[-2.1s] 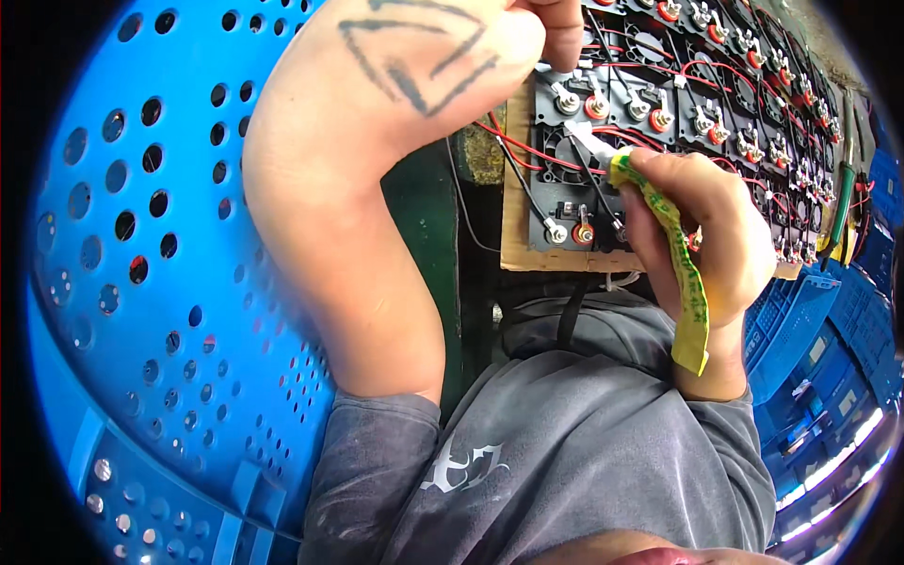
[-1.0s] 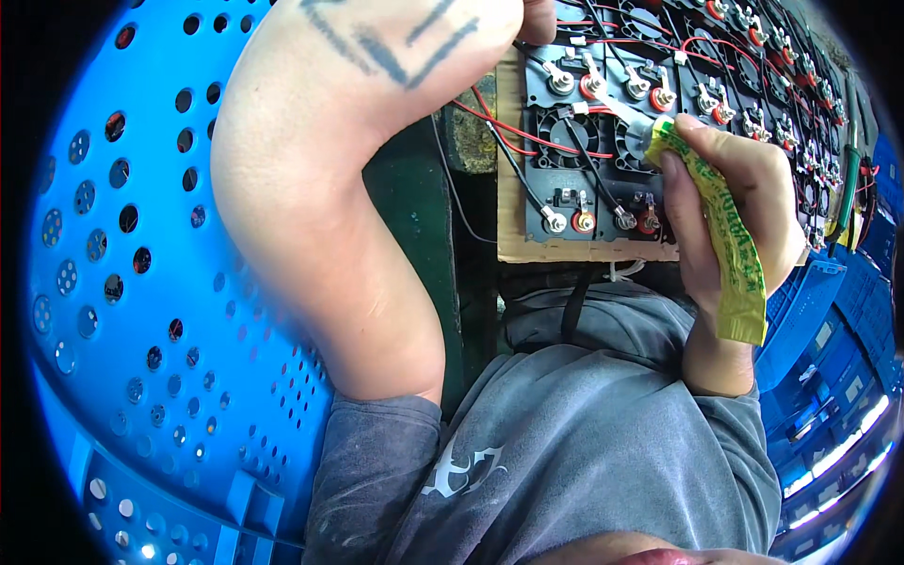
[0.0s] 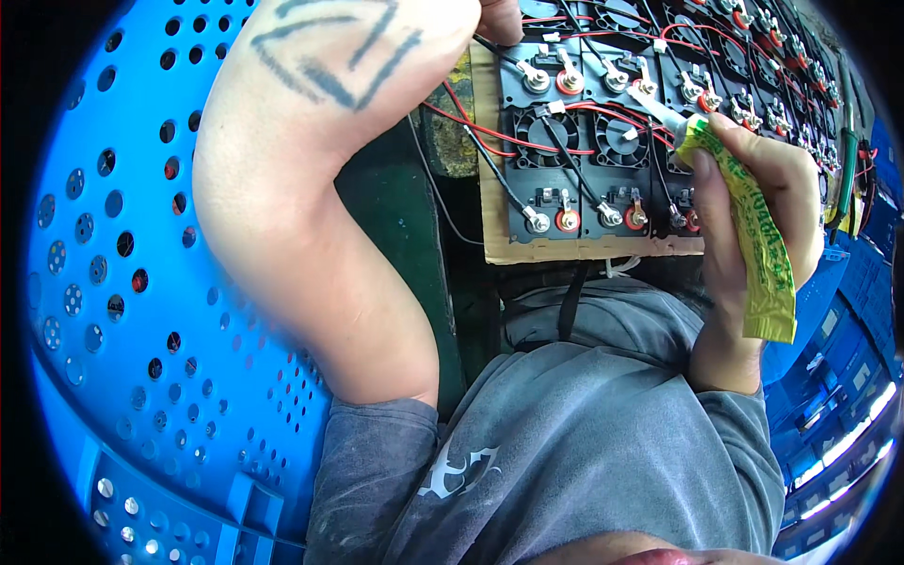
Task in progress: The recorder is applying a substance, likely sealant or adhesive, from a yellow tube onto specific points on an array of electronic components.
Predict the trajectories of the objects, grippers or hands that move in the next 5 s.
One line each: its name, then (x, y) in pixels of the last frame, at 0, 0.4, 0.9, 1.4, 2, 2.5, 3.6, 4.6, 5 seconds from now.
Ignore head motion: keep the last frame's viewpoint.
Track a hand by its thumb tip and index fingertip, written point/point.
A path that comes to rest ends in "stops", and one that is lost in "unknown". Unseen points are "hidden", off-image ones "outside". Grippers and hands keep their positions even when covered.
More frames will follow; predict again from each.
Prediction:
yellow adhesive tube with white nozzle: (746, 198) (733, 180) (736, 185) (742, 188) (750, 193) (754, 200) stops
left hand: (456, 15)/(503, 38) (445, 9)/(512, 29) outside/(583, 16) (555, 11)/(599, 33) (549, 21)/(589, 48) (540, 15)/(594, 49) (636, 50)/(682, 68) (617, 64)/(662, 67) (606, 67)/(654, 65)
right hand: (701, 147)/(721, 119) (679, 136)/(693, 102) (692, 135)/(705, 106) (701, 143)/(717, 114) (712, 144)/(728, 120) (719, 148)/(736, 119) (731, 150)/(745, 122) (738, 156)/(753, 127) (737, 155)/(750, 127)

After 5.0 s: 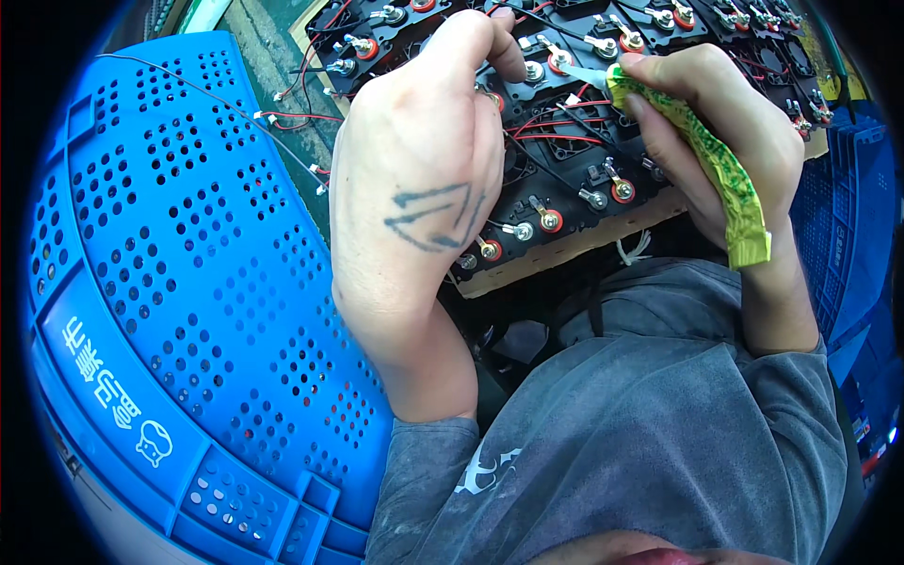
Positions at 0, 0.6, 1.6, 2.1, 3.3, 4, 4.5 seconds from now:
yellow adhesive tube with white nozzle: (692, 133) (708, 122) (722, 123) (724, 124) (758, 110) (766, 114) (775, 109)
left hand: (453, 111)/(503, 70) (449, 112)/(494, 63) (467, 110)/(532, 66) (470, 107)/(536, 64) (485, 103)/(553, 64) (484, 100)/(548, 61) (544, 64)/(623, 3)
right hand: (643, 95)/(630, 57) (655, 86)/(646, 46) (672, 85)/(660, 41) (672, 83)/(661, 42) (706, 70)/(718, 45) (721, 70)/(732, 42) (770, 85)/(781, 53)

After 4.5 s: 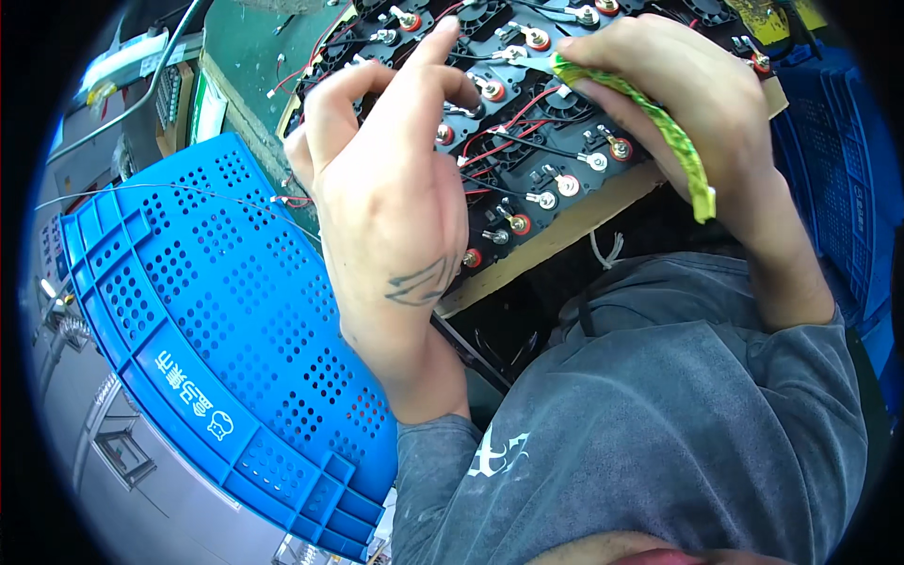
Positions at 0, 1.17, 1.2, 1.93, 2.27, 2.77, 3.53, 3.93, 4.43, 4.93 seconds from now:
yellow adhesive tube with white nozzle: (643, 105) (677, 86) (678, 86) (675, 69) (686, 75) (732, 62) (722, 69) (748, 66) (749, 58) (740, 60)
left hand: (408, 167)/(452, 87) (435, 96)/(478, 60) (437, 94)/(479, 60) (445, 99)/(481, 69) (450, 98)/(485, 66) unknown
right hand: (636, 78)/(628, 37) (622, 67)/(611, 24) (624, 66)/(614, 23) (625, 58)/(616, 12) (634, 64)/(626, 16) (681, 41)/(674, 3) (674, 38)/(673, 2) (698, 38)/(695, 6) (697, 31)/outside (691, 39)/(690, 4)

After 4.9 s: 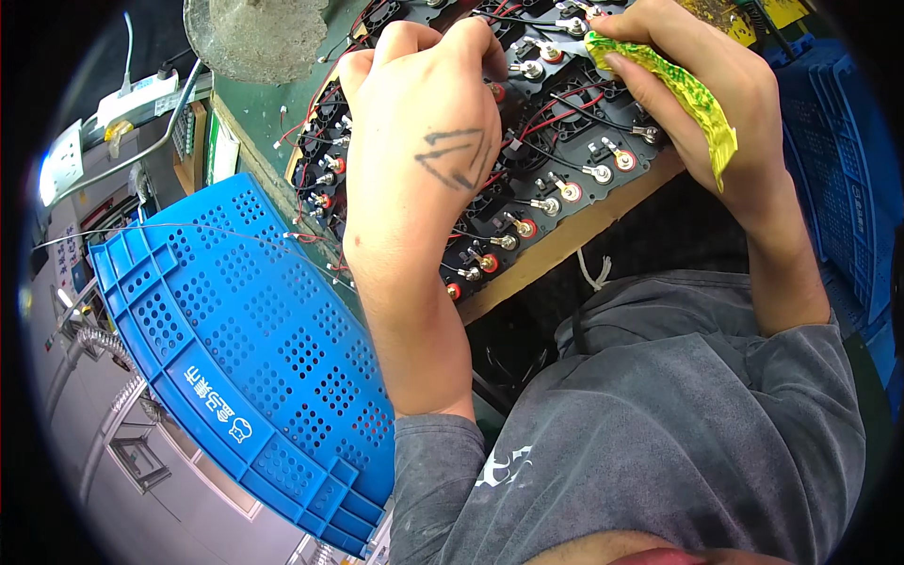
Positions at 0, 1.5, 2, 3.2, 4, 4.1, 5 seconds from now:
yellow adhesive tube with white nozzle: (678, 82) (731, 63) (717, 49) (729, 61) (715, 57) (715, 57) (754, 40)
right hand: (627, 71)/(620, 34) (682, 45)/(678, 14) (664, 32)/(660, 5) (684, 36)/(669, 6) (670, 32)/(656, 1) (667, 30)/outside (708, 22)/outside

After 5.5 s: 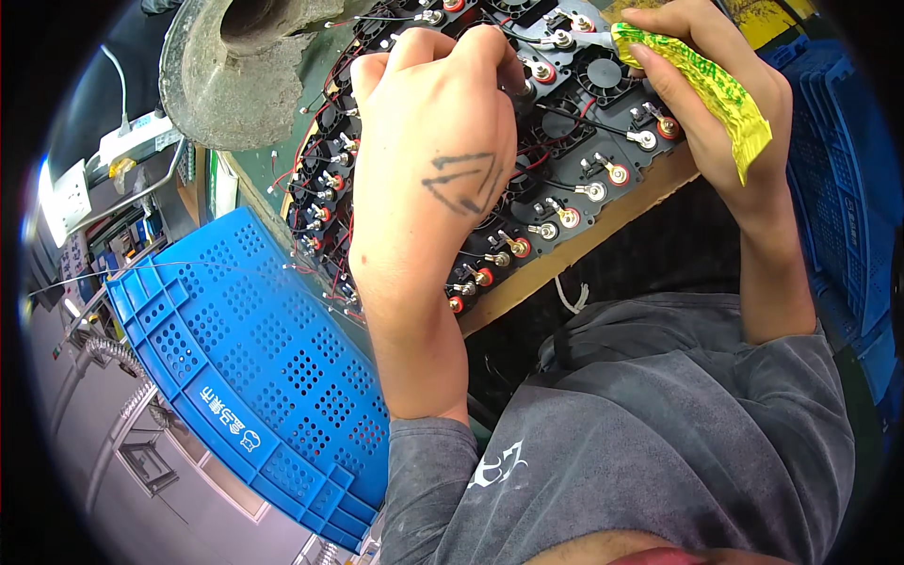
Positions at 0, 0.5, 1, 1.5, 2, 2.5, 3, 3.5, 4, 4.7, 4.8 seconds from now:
yellow adhesive tube with white nozzle: (702, 76) (701, 74) (721, 74) (711, 65) (735, 71) (629, 238) (485, 376) (461, 371) (459, 378) stops
left hand: (472, 88)/(501, 75) (478, 89)/(501, 76) (473, 88)/(507, 71) (482, 91)/(503, 74) (433, 139)/(483, 90) (325, 331)/(315, 294) (377, 306)/(337, 292) (389, 310)/(346, 286) (385, 317)/(347, 295) stops
right hand: (664, 65)/(660, 43) (647, 53)/(642, 24) (671, 47)/(667, 25) (666, 39)/(665, 15) (689, 47)/(680, 24) (572, 215)/(578, 164) (466, 358)/(445, 361) (443, 354)/(431, 362) stops

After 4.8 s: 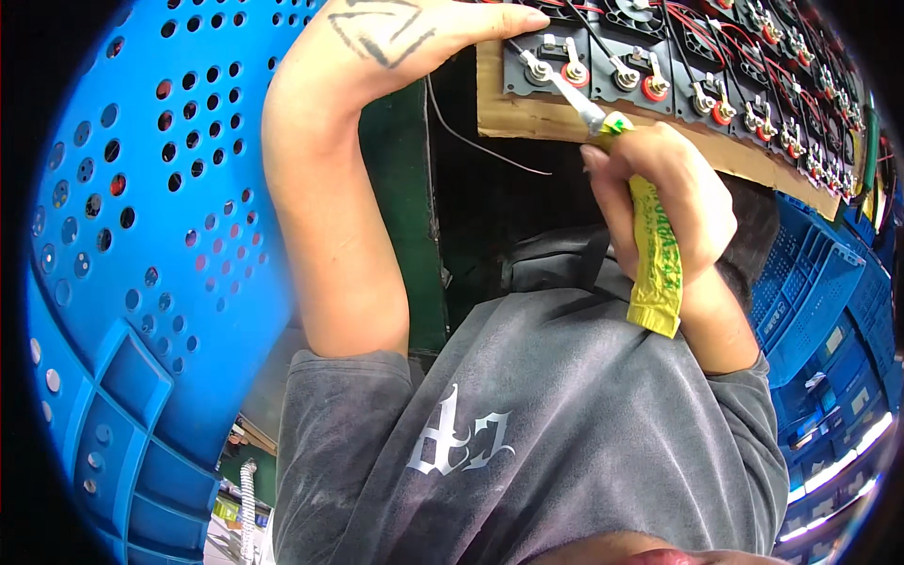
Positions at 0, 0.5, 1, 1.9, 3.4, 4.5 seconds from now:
yellow adhesive tube with white nozzle: (651, 216) (677, 224) (694, 224) (670, 206) (717, 222) (734, 240)
left hand: (548, 22)/outside (555, 24)/outside (549, 19)/outside (515, 18)/(580, 11) (552, 10)/(602, 4) (696, 88)/(772, 96)
right hand: (581, 157)/(606, 151) (607, 160)/(637, 159) (627, 158)/(659, 155) (615, 152)/(635, 145) (665, 158)/(692, 159) (694, 172)/(723, 177)

